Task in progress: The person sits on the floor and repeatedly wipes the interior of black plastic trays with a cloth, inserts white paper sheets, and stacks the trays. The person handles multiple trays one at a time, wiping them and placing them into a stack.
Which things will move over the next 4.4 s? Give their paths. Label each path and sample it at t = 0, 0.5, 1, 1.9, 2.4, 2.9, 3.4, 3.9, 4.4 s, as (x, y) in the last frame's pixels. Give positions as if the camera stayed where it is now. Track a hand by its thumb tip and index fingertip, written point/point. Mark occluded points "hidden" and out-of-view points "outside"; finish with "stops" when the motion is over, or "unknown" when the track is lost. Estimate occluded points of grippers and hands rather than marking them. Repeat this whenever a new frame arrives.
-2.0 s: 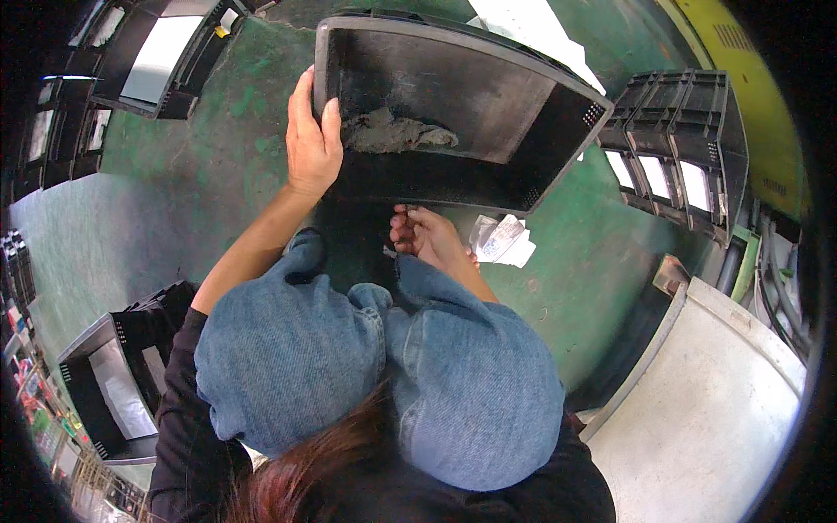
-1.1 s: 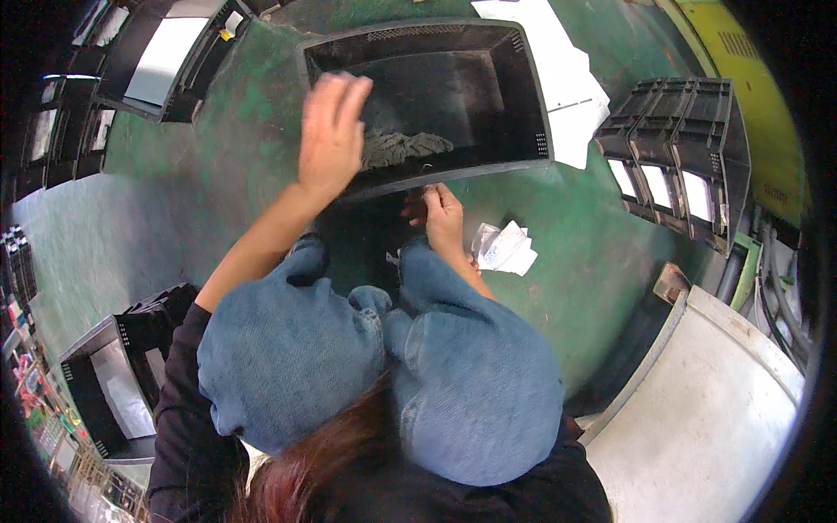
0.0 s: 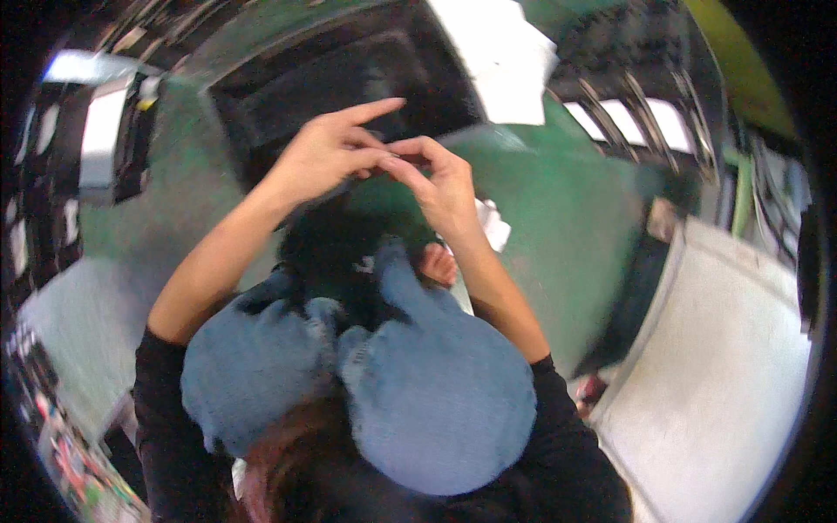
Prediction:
black plastic tray: (343, 92) (343, 92) (333, 108) (340, 112) (339, 113) (344, 113) stops
grey-brown cleaning cloth: (311, 177) (311, 177) (311, 86) (382, 69) (418, 145) (271, 160) (357, 160) (279, 193) (264, 198)
left hand: (379, 161)/(397, 116) (196, 92)/(180, 83) (240, 129)/(204, 109) (244, 135)/(211, 91) (252, 122)/(218, 85) (256, 121)/(226, 86) (249, 103)/(229, 90) (245, 99)/(233, 94) (235, 103)/(231, 101)
right hand: (387, 162)/(394, 155) (548, 233)/(552, 222) (329, 100)/(320, 97) (402, 98)/(404, 83) (439, 150)/(430, 144) (342, 146)/(323, 133) (391, 161)/(392, 127) (329, 203)/(328, 193) (287, 202)/(294, 193)

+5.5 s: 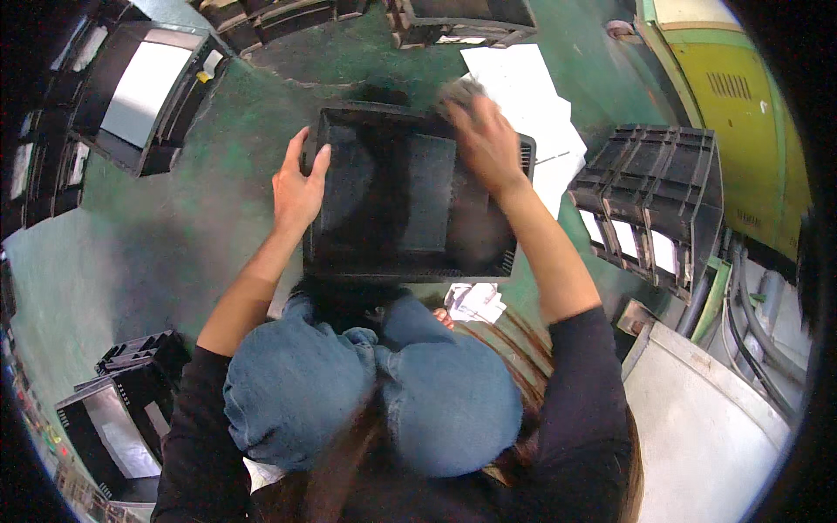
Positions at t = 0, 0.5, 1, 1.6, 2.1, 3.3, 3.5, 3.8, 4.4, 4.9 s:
black plastic tray: (416, 194) (424, 203) (423, 205) (410, 212) (440, 213) (357, 164) (374, 149) (406, 196) (272, 317) (371, 203)
grey-brown cleaning cloth: (459, 97) (495, 257) (423, 148) (336, 220) (351, 164) (528, 302) stops
large white paper sheet: (543, 118) (543, 118) (543, 118) (543, 118) (543, 118) (537, 142) (554, 141) (576, 125) (395, 259) (375, 189)
left hand: (328, 150)/(305, 132) (328, 146)/(303, 125) (326, 157)/(308, 128) (341, 157)/(327, 126) (340, 151)/(324, 125) (207, 186)/(226, 188) (219, 179)/(229, 178) (285, 248)/(290, 230) (272, 215)/(254, 161) (281, 195)/(268, 175)
right hand: (461, 126)/(448, 99) (505, 283)/(502, 258) (453, 170)/(449, 156) (339, 250)/(339, 241) (356, 191)/(354, 181) (506, 177)/(512, 173) (558, 172)/(560, 171) (626, 160)/(616, 157) (544, 153)/(513, 149) (365, 224)/(367, 175)

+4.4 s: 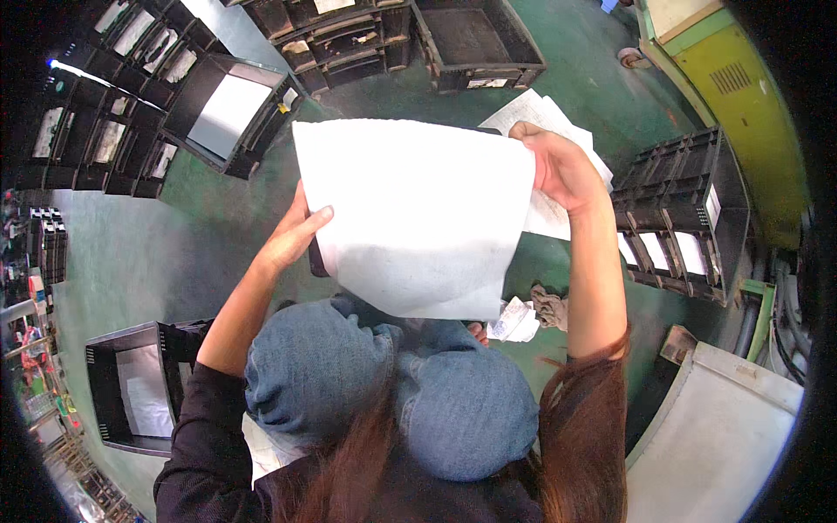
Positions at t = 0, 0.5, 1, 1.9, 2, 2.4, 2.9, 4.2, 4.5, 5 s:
black plastic tray: (318, 259) (409, 200) (390, 198) (184, 114) (180, 111) (185, 97) (196, 89) stops
black plastic tray: (713, 212) (713, 212) (713, 212) (713, 212) (713, 212) (713, 212) (713, 212) (467, 129) (463, 146) (465, 157)
large white paper sheet: (416, 216) (416, 200) (389, 198) (201, 116) (197, 113) (198, 101) (202, 95) stops
small white paper label: (691, 252) (691, 252) (691, 252) (691, 252) (691, 252) (691, 252) (691, 252) (477, 141) (444, 144) (430, 107)
left hand: (331, 206)/(321, 170) (341, 204)/(332, 188) (324, 222)/(304, 207) (162, 185)/(164, 181) (173, 194)/(176, 190) (190, 196)/(197, 191) (259, 213)/(262, 212) (388, 20)/(385, 48) (382, 52)/(380, 79) (355, 86)/(347, 119)
right hand: (530, 140)/(509, 143) (411, 239)/(414, 198) (465, 194)/(494, 152) (263, 100)/(278, 110) (255, 89)/(272, 100) (247, 80)/(272, 91) (625, 310)/(635, 293) (487, 117)/(470, 87) (458, 136)/(425, 116) (437, 142)/(452, 124)

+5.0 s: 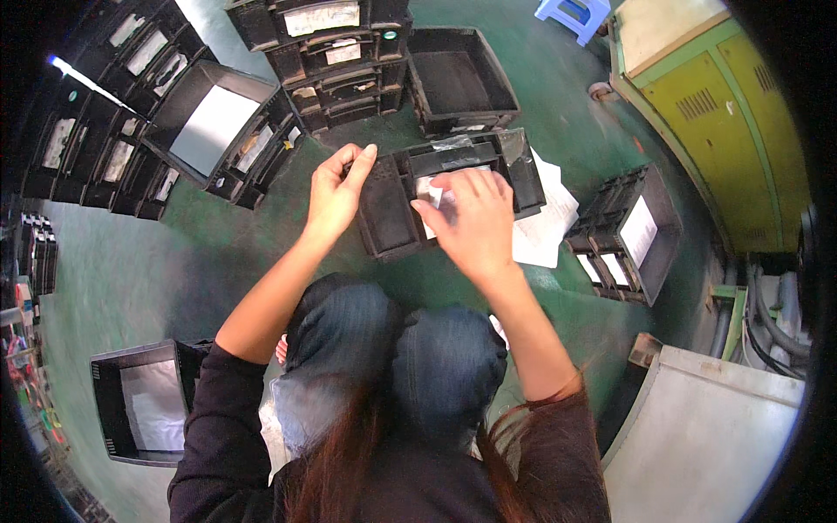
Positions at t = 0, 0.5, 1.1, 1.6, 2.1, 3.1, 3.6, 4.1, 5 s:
black plastic tray: (447, 194) (436, 200) (418, 185) (375, 201) (335, 193) (425, 231) (426, 237) (429, 224) (376, 217)
large white paper sheet: hidden hidden hidden (373, 206) (348, 231) (413, 233) (469, 163) (540, 204) (540, 204)
small white paper label: (442, 199) (501, 218) (493, 331) stops
left hand: (370, 148)/(362, 174) (426, 144)/(416, 142) (445, 176)/(429, 134) (298, 245)/(313, 229) (417, 173)/(406, 174) (381, 282)/(378, 266) (384, 280)/(382, 263) (355, 223)/(349, 218) (298, 245)/(311, 248)
right hand: (434, 199)/(445, 186) (513, 225)/(543, 203) (476, 332)/(487, 324) (496, 235)/(503, 229) (440, 248)/(422, 232) (481, 208)/(484, 204) (523, 216)/(532, 210) (571, 253)/(588, 249) (557, 335)/(563, 339)

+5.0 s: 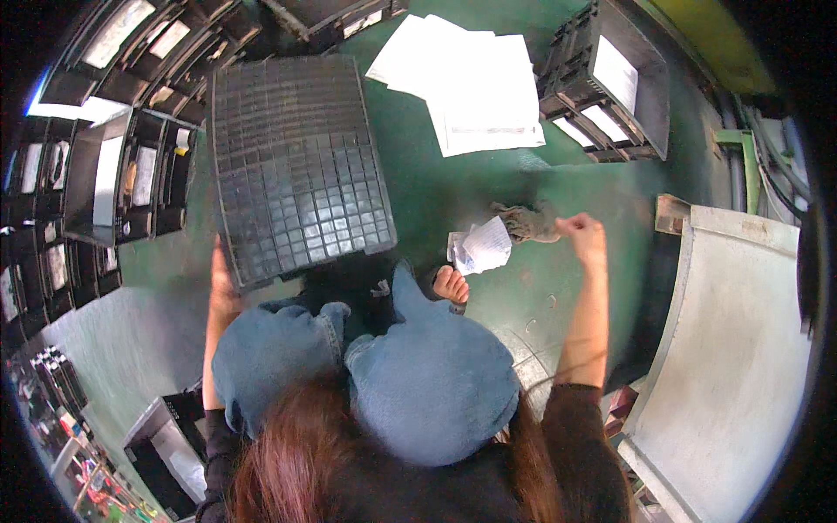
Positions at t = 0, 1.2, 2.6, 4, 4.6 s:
black plastic tray: (301, 170) (321, 144) (331, 139) (325, 138) (331, 140)
grey-brown cleaning cloth: (527, 222) (281, 135) (392, 160) (293, 158) (300, 127)
left hand: (215, 246)/(239, 239) (239, 172)/(225, 164) (253, 152)/(234, 140) stops
right hand: (562, 223)/(571, 225) (328, 114)/(333, 93) (431, 160)/(420, 153) (314, 169)/(306, 165) (307, 142)/(306, 135)

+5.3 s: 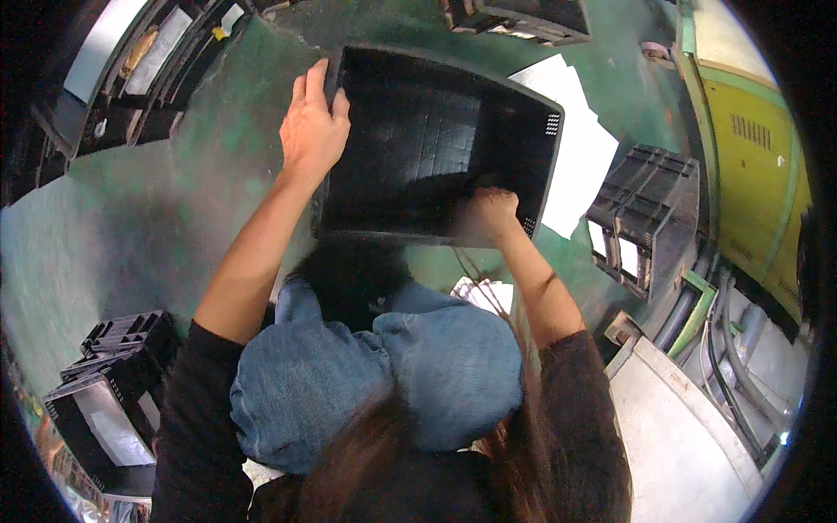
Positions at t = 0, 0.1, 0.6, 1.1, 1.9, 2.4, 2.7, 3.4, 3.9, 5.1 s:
grey-brown cleaning cloth: (481, 190) (466, 188) (412, 202) (362, 207) (397, 173) (388, 167) (467, 180) (470, 186) (395, 63) (362, 130)
left hand: (339, 91)/(322, 59) (341, 92)/(323, 62) (341, 91)/(324, 60) (341, 90)/(324, 59) (345, 83)/(326, 56) (342, 97)/(319, 56) (344, 106)/(327, 56) (356, 93)/(339, 49) (347, 82)/(339, 50) (358, 81)/(340, 52)
right hand: (468, 200)/(476, 199) (448, 205)/(457, 204) (403, 204)/(419, 188) (389, 214)/(390, 206) (573, 329)/(573, 312) (404, 186)/(388, 171) (482, 172)/(472, 163) (474, 179)/(477, 155) (428, 102)/(420, 89) (357, 152)/(361, 121)

